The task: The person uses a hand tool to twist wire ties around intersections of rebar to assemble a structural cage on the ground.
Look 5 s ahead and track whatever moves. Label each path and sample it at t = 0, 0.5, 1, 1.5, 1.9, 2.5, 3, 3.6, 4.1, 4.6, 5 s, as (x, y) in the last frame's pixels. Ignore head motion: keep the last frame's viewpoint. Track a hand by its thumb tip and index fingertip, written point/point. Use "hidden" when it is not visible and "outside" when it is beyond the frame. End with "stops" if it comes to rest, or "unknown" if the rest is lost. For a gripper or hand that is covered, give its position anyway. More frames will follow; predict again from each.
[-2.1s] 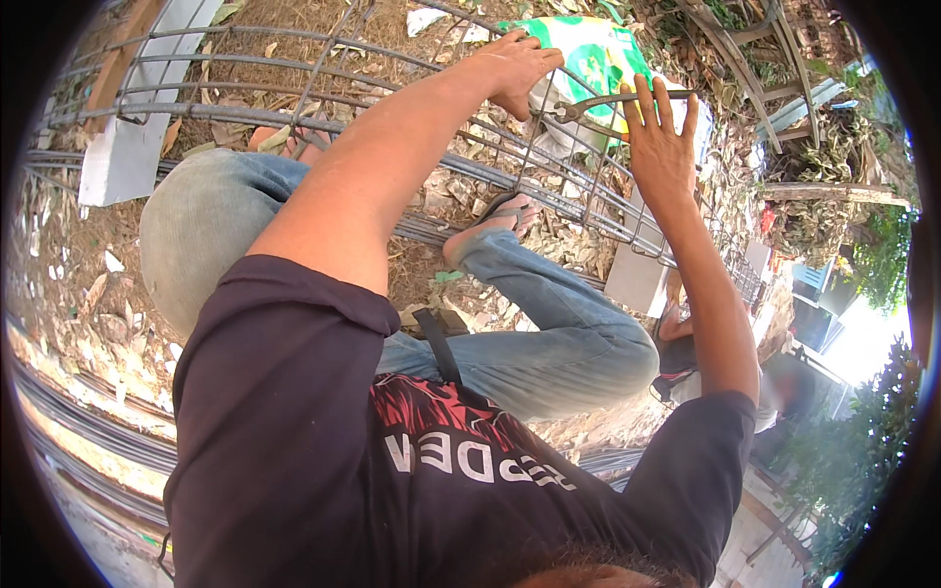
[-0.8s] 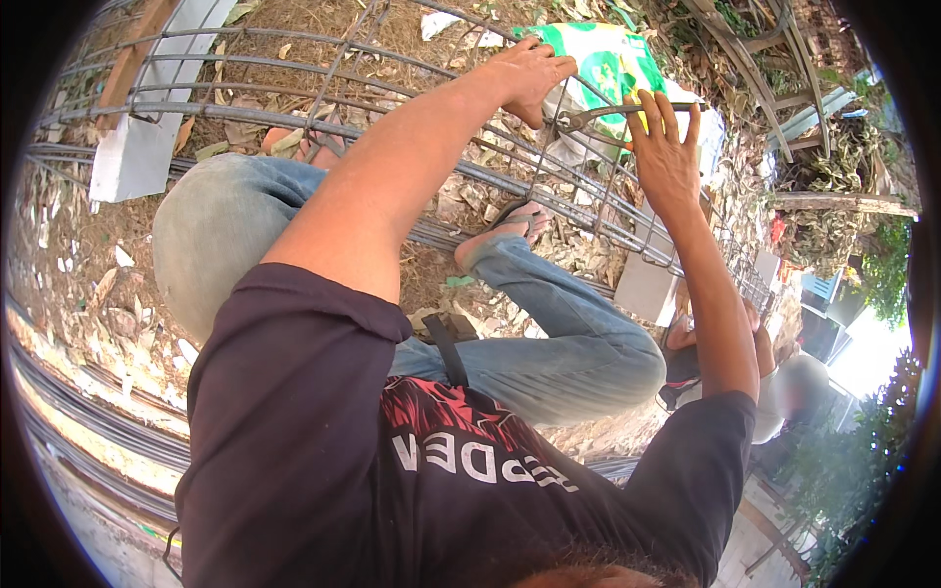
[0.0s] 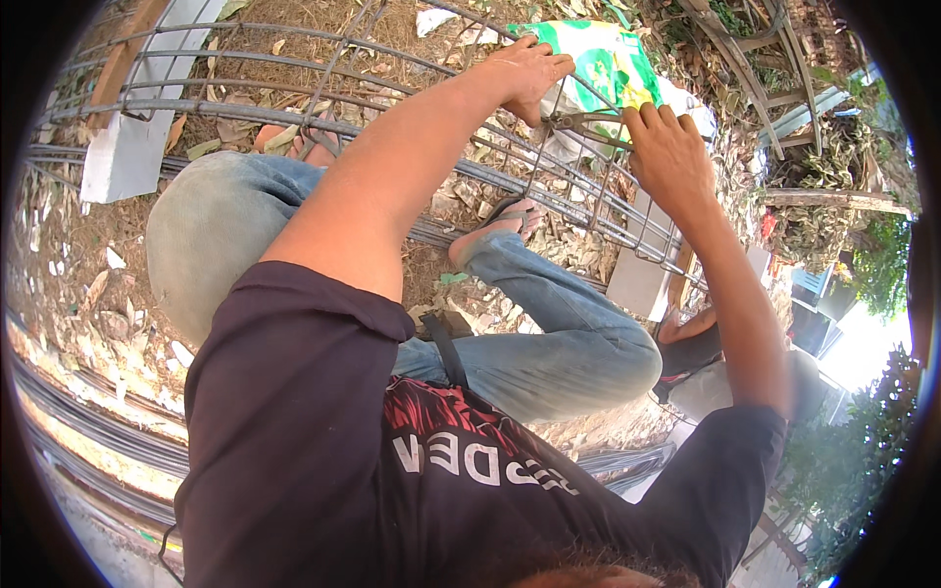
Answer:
metal tying pincers with dark handles: (603, 126) (601, 128) (601, 138) (601, 116) (596, 130) (601, 133) (611, 145) (606, 156) (635, 196) (614, 207) (613, 227)
right hand: (628, 150)/(636, 123) (629, 142)/(623, 131) (627, 171)/(635, 146) (631, 123)/(641, 105) (627, 136)/(646, 118) (624, 150)/(646, 129) (616, 140)/(651, 164) (615, 159)/(606, 175) (630, 205)/(618, 208) (629, 182)/(640, 169) (714, 182)/(709, 160)

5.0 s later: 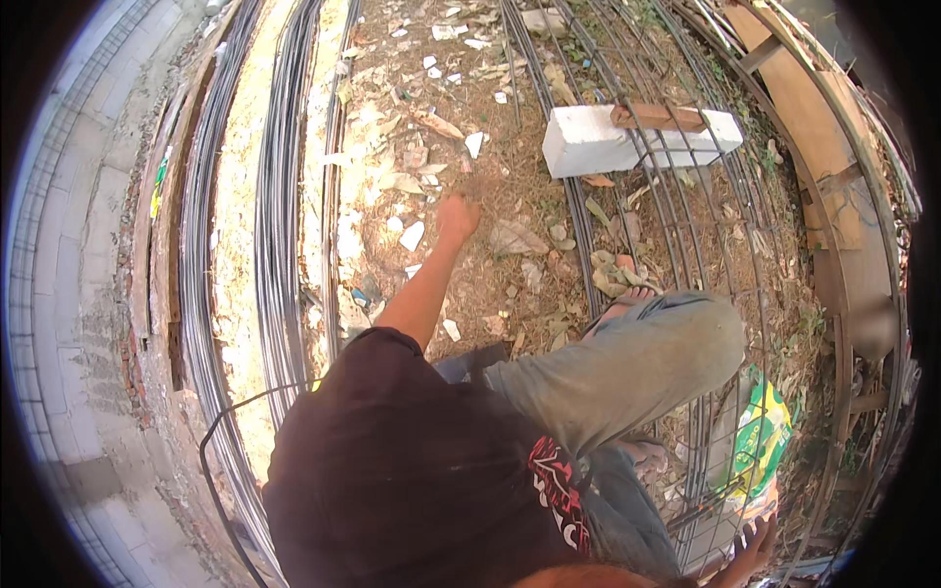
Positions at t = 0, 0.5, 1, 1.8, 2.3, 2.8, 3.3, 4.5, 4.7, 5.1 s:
thin tie wire strand: hidden (460, 220) (472, 191) (474, 221) (493, 223) (506, 194) hidden (729, 409) stops
left hand: (487, 204)/(472, 195) (475, 262)/(456, 256) (471, 203)/(477, 218) (495, 238)/(488, 226) (495, 244)/(492, 230) (481, 253)/(481, 242) (493, 299)/(481, 262) (663, 373)/(647, 357) (658, 366)/(645, 369) (656, 365)/(645, 372)
right hand: (770, 522)/(775, 513) (772, 419)/(776, 400) (743, 333)/(747, 306) (486, 238)/(478, 221) (501, 250)/(497, 235) (559, 169)/(556, 161) unknown

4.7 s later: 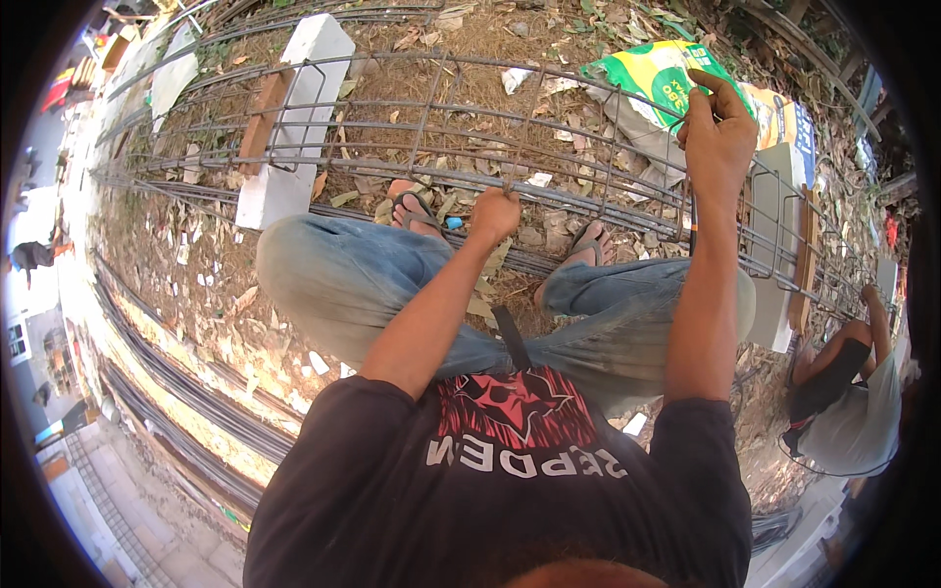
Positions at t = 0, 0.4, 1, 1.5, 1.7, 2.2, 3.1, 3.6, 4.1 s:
thin tie wire strand: (588, 150) (592, 147) (504, 113) (576, 170) (610, 182) (531, 116) (559, 130) (578, 140) (518, 133)
left hand: (515, 194)/(515, 207) (515, 195)/(519, 207) (364, 54)/(437, 59) (605, 208)/(591, 238) (624, 214)/(606, 222) (514, 84)/(540, 100) (579, 165)/(567, 155) (580, 165)/(569, 147) (509, 100)/(548, 93)
right hand: (693, 92)/(687, 77) (684, 96)/(679, 81) (566, 159)/(560, 127) (587, 122)/(573, 107) (624, 90)/(611, 119) (545, 138)/(547, 135) (578, 120)/(540, 124) (603, 109)/(585, 145) (527, 161)/(531, 199)

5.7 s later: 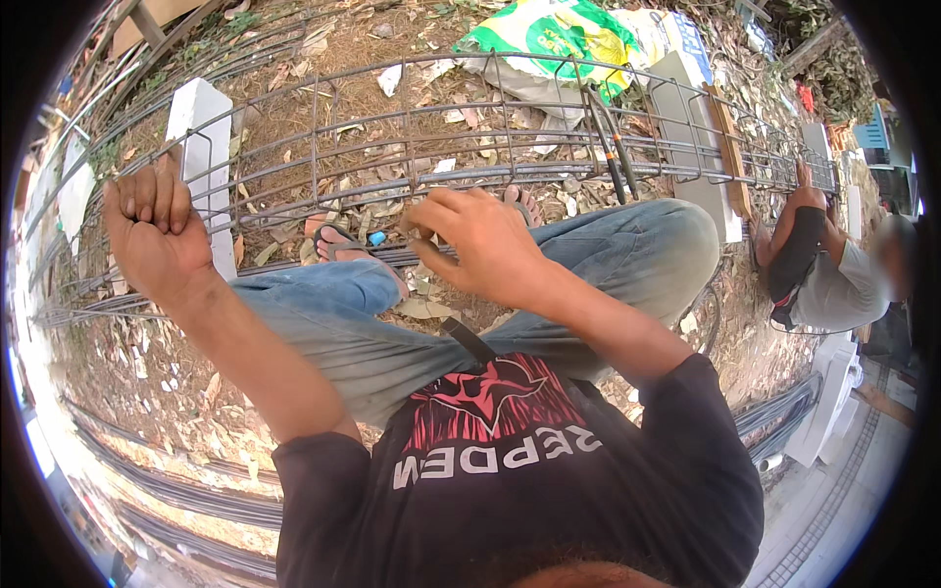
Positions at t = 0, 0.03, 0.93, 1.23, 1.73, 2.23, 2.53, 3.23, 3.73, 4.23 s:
thin tie wire strand: (279, 203) (279, 207) (354, 179) (297, 256) (276, 174) (356, 73) (339, 133) (300, 163) (328, 170) (251, 177)
left hand: (111, 181)/(132, 212) (113, 175)/(133, 208) (116, 33)/(109, 90) (74, 170)/(84, 204) (181, 65)/(217, 107) (275, 49)/(293, 112) (236, 46)/(263, 107) (193, 76)/(226, 85) (221, 88)/(241, 115) (117, 152)/(135, 170)
right hand: (414, 236)/(419, 221) (411, 256)/(413, 242) (533, 301)/(518, 271) (529, 325)/(517, 325) (385, 222)/(374, 194) (407, 125)/(406, 135) (403, 212)/(399, 225) (419, 225)/(413, 256) (428, 231)/(430, 223) (399, 246)/(384, 248)

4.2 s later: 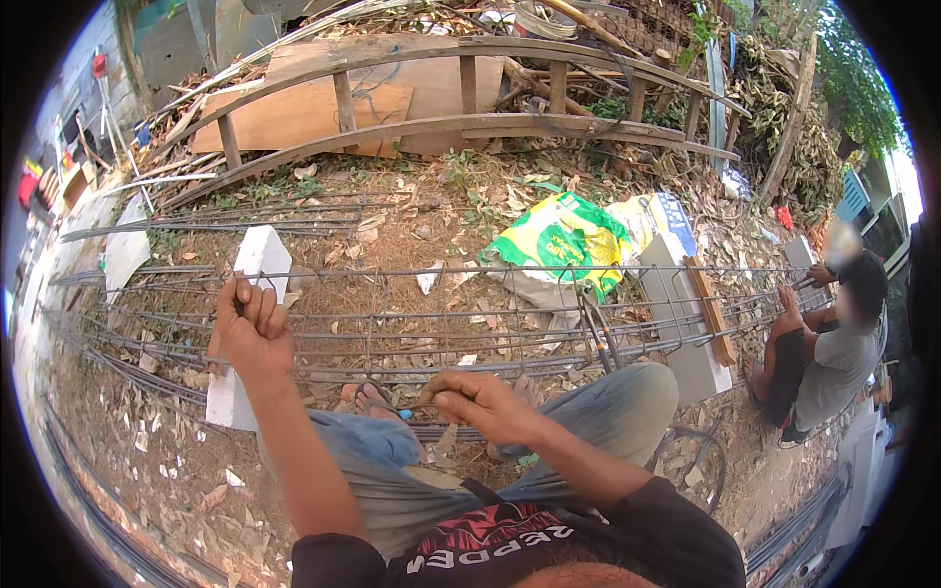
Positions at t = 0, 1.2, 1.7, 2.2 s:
thin tie wire strand: (338, 345) (456, 308) (395, 356) (393, 359)
left hand: (230, 273)/(243, 297) (387, 276)/(411, 319) (291, 284)/(331, 292) (270, 270)/(294, 299)
right hand: (438, 418)/(426, 418) (486, 346)/(485, 358) (512, 452)/(502, 437) (526, 378)/(530, 379)

